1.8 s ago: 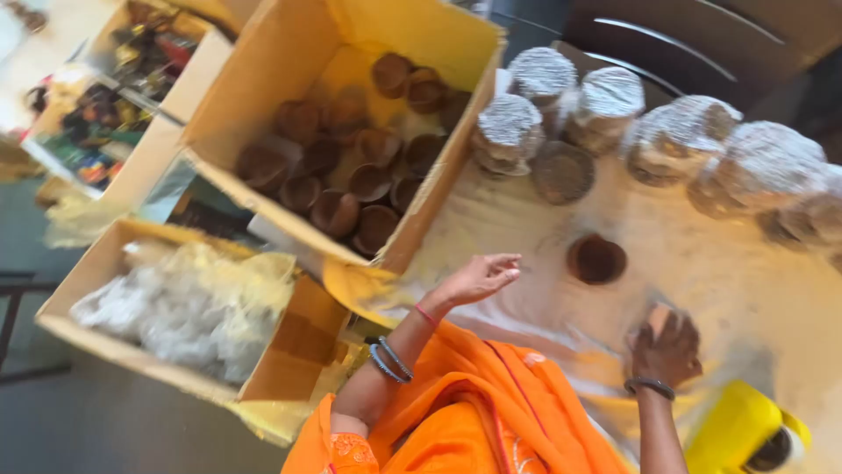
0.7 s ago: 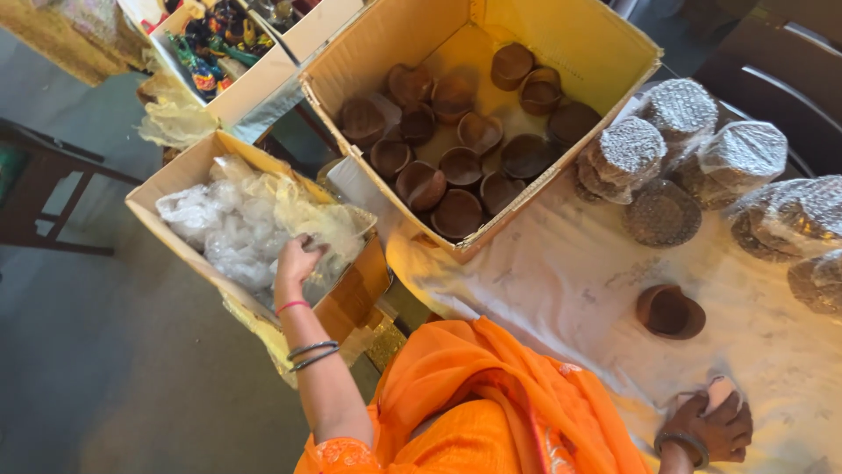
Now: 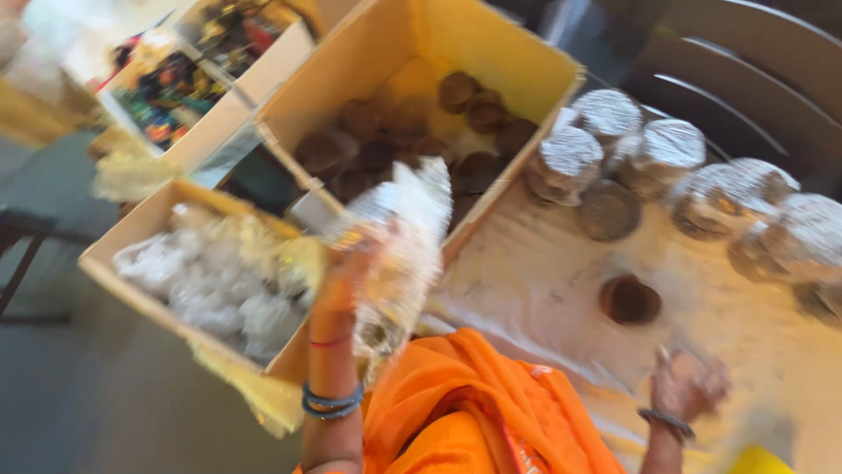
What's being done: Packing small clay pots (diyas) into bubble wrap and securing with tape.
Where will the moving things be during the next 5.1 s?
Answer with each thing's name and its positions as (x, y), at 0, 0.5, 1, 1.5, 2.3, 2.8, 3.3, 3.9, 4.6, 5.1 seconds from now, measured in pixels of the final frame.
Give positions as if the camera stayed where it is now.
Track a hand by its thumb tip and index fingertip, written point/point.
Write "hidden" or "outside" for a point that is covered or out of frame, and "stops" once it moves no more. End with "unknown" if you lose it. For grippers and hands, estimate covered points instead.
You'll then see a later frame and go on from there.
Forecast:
clear bubble wrap sheet: (397, 257) (538, 273) (517, 286) (551, 294) (615, 311) (611, 334) (622, 348) (629, 346) (607, 326) (619, 318)
small pink cloth: (691, 362) (718, 415) stops
left hand: (379, 236)/(387, 220) (541, 295)/(552, 291) (532, 299)/(542, 295) (548, 330)/(555, 320) (522, 296)/(527, 284) (592, 298)/(574, 254) (596, 304)/(586, 309) (612, 332)/(600, 336) (605, 318)/(610, 322) (595, 311)/(597, 317)
right hand: (660, 352)/(695, 352) (607, 327)/(590, 313) (593, 333)/(597, 322) (547, 323)/(595, 309) (662, 379)/(668, 368) (666, 377)/(667, 362) (673, 380)/(668, 379) (682, 368)/(696, 367) (633, 356)/(637, 350) (659, 369)/(657, 362)

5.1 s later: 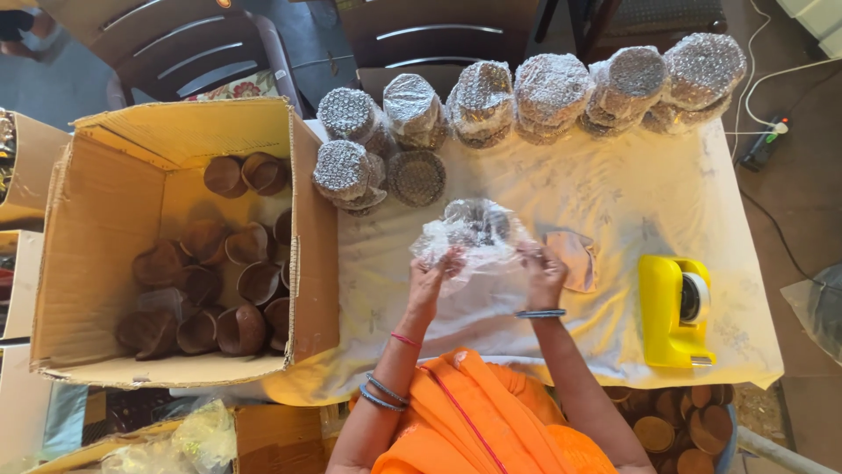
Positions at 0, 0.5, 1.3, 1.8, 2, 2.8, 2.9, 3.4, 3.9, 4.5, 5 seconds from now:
clear bubble wrap sheet: (474, 240) (468, 263) (471, 258) (469, 260) (485, 254) (479, 265) (474, 266) (464, 268) (479, 269) (466, 244) (467, 252)
left hand: (451, 253)/(460, 254) (456, 257)/(462, 257) (452, 264)/(448, 271) (437, 236)/(436, 255) (457, 272)/(459, 254) (447, 266)/(447, 254) (451, 269)/(449, 258) (461, 264)/(447, 258) (442, 248)/(446, 253) (467, 253)/(454, 241) (457, 248)/(458, 254)
right hand: (529, 250)/(525, 245) (524, 277)/(531, 265) (502, 270)/(498, 264) (514, 264)/(511, 266) (529, 252)/(525, 259) (527, 269)/(518, 260) (516, 279)/(510, 254) (486, 300)/(479, 247) (498, 268)/(502, 275) (497, 267)/(506, 241) (490, 267)/(494, 273)

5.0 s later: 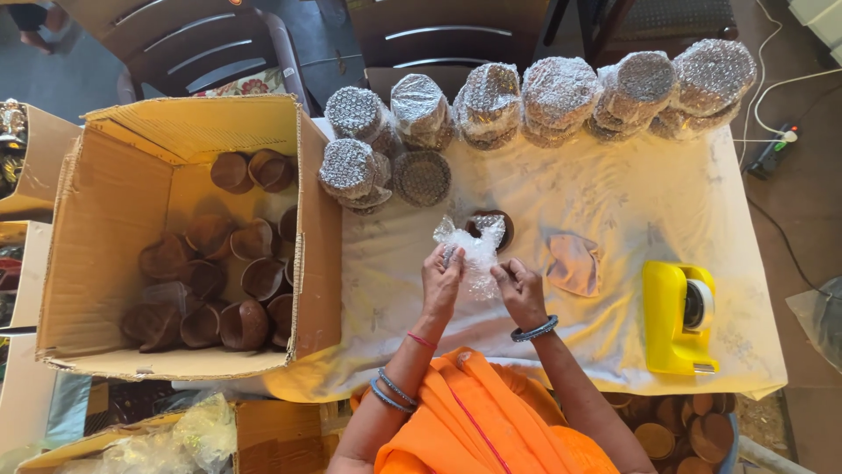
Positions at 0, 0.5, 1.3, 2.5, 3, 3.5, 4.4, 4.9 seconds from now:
clear bubble wrap sheet: (471, 253) (478, 243) (481, 255) (489, 257) (461, 256) (461, 275) (484, 282) (502, 256)
left hand: (462, 249)/(463, 255) (458, 269)/(474, 231) (421, 241)/(427, 248) (482, 273)/(484, 278) (472, 292)/(481, 286) (477, 287)/(480, 288) (485, 277)/(480, 275) (476, 258)/(477, 267)
right hand: (494, 268)/(498, 274) (496, 251)/(504, 240) (544, 236)/(540, 238) (564, 293)/(589, 263) (495, 284)/(482, 281) (501, 287)/(506, 294) (504, 282)/(502, 286) (548, 241)/(561, 258)

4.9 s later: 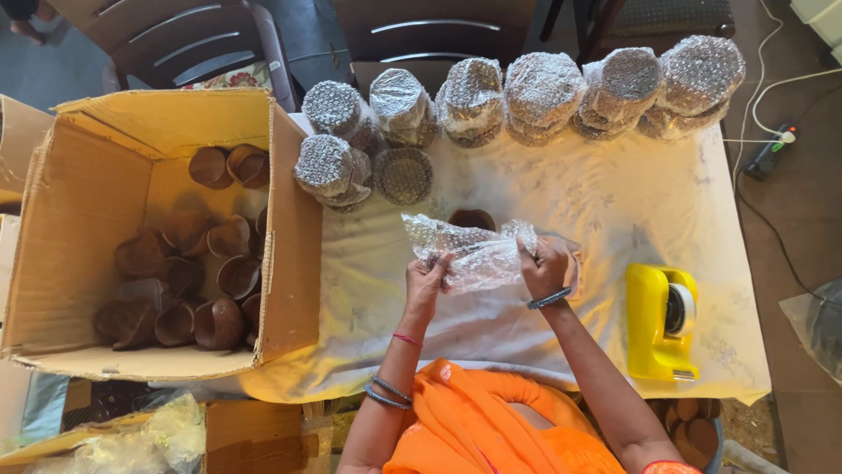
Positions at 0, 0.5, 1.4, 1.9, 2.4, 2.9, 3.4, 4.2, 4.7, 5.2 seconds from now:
clear bubble wrap sheet: (474, 253) (472, 243) (481, 248) (489, 254) (479, 248) (457, 237) (467, 247) (468, 242) (464, 249) (475, 245)
left hand: (448, 254)/(450, 263) (450, 241)/(456, 254) (431, 243)/(436, 244) (430, 245)/(432, 223) (407, 240)/(421, 241) (386, 249)/(396, 245) (442, 281)/(439, 260) (447, 275)/(448, 273) (442, 293)/(435, 314) (491, 255)/(477, 208)
right hand: (518, 238)/(532, 255) (502, 251)/(505, 244) (529, 233)/(533, 227) (545, 258)/(542, 234) (538, 232)/(546, 226) (519, 225)/(520, 227) (532, 226)/(535, 236) (535, 226)/(535, 235) (532, 229)/(538, 236) (531, 260)/(545, 237)

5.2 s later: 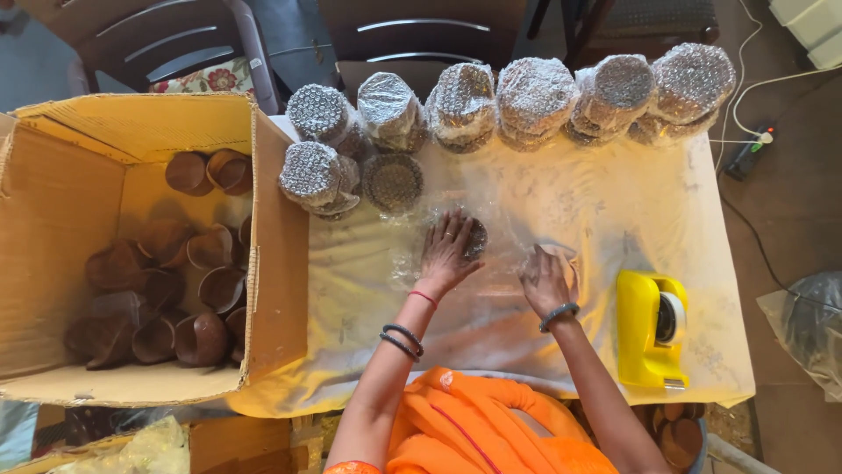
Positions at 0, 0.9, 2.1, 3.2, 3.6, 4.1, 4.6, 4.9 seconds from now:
small brown clay pot: (464, 238) (464, 238) (464, 240) (465, 238) (475, 253) (481, 247) stops
small pink cloth: (559, 273) (559, 273) (559, 273) (559, 273) (559, 273) (551, 266) (595, 303) (603, 313)
left hand: (483, 263)/(469, 215) (474, 266)/(448, 212) (454, 277)/(437, 215) (453, 266)/(444, 218) (455, 241)/(453, 264) (449, 259)/(441, 257) (450, 277)/(436, 268) (445, 281)/(443, 282)
right hand: (523, 268)/(537, 244) (502, 237)/(506, 228) (474, 274)/(489, 217) (477, 268)/(480, 213) (493, 254)/(492, 249) (533, 281)/(544, 247) (584, 312)/(580, 291) (509, 300)/(523, 268)

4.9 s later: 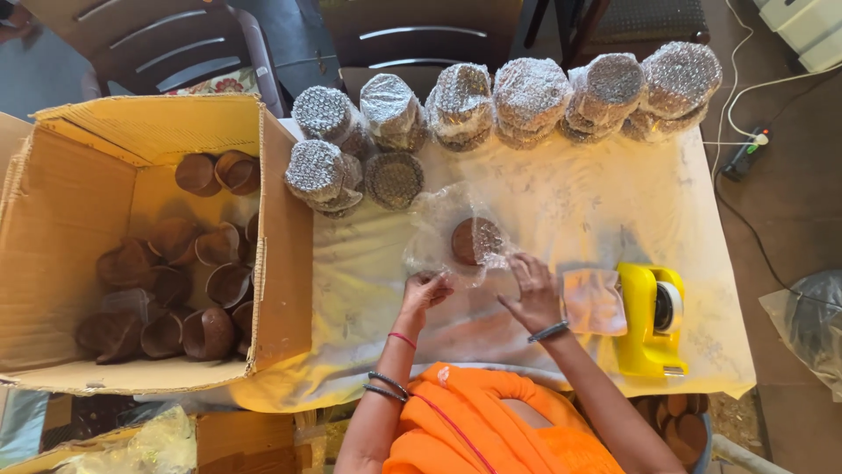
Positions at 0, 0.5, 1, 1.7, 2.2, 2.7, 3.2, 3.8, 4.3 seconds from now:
clear bubble wrap sheet: (460, 240) (470, 245) (460, 244) (475, 252) (475, 253) (482, 253) (482, 248) (478, 244) (479, 241)
left hand: (441, 274)/(439, 275) (436, 278)/(441, 287) (429, 279)/(425, 283) (466, 262)/(475, 235) (466, 260)/(474, 233) (466, 262)/(472, 232) (465, 259)/(474, 228) (491, 278)/(478, 234) (471, 253)/(480, 240)
right hand: (504, 289)/(516, 258) (550, 271)/(549, 255) (488, 245)/(492, 228) (532, 255)/(523, 247) (511, 263)/(512, 235) (528, 258)/(541, 232) (499, 293)/(498, 277) (492, 256)/(493, 252) (484, 268)/(487, 231)

